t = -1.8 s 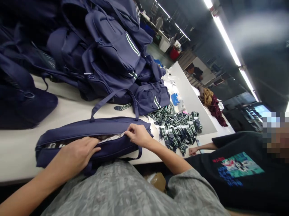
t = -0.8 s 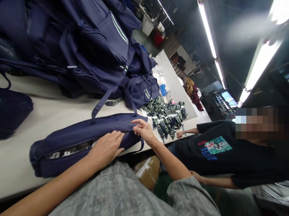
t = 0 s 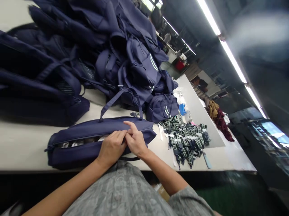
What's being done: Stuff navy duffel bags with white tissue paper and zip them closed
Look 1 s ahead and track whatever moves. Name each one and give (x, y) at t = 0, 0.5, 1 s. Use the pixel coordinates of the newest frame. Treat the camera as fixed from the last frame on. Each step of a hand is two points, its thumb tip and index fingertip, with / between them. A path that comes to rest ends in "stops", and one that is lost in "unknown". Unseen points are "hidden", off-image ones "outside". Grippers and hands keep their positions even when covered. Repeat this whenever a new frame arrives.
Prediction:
navy duffel bag: (99, 142) (101, 140) (111, 146)
left hand: (126, 137)/(128, 136) (122, 134)/(123, 130) (83, 151)/(84, 153)
right hand: (127, 134)/(124, 123) (130, 147)/(123, 123) (127, 153)/(130, 136)

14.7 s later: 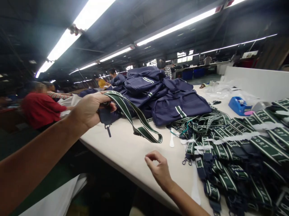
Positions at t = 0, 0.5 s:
green and white lettered shoulder strap: (131, 111) (140, 113)
left hand: (114, 98)/(112, 95) (129, 104)/(131, 101)
right hand: (148, 156)/(147, 156) (137, 151)/(146, 135)

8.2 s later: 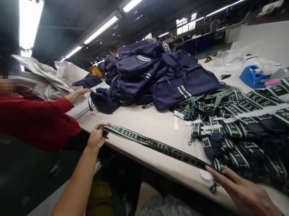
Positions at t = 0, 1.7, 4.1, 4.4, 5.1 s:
green and white lettered shoulder strap: (156, 145) (110, 158) (139, 128) (134, 126) (153, 153)
left hand: (107, 126)/(104, 127) (71, 109)/(75, 105) (28, 143)/(38, 135) (58, 139)/(65, 129) (150, 121)/(157, 120)

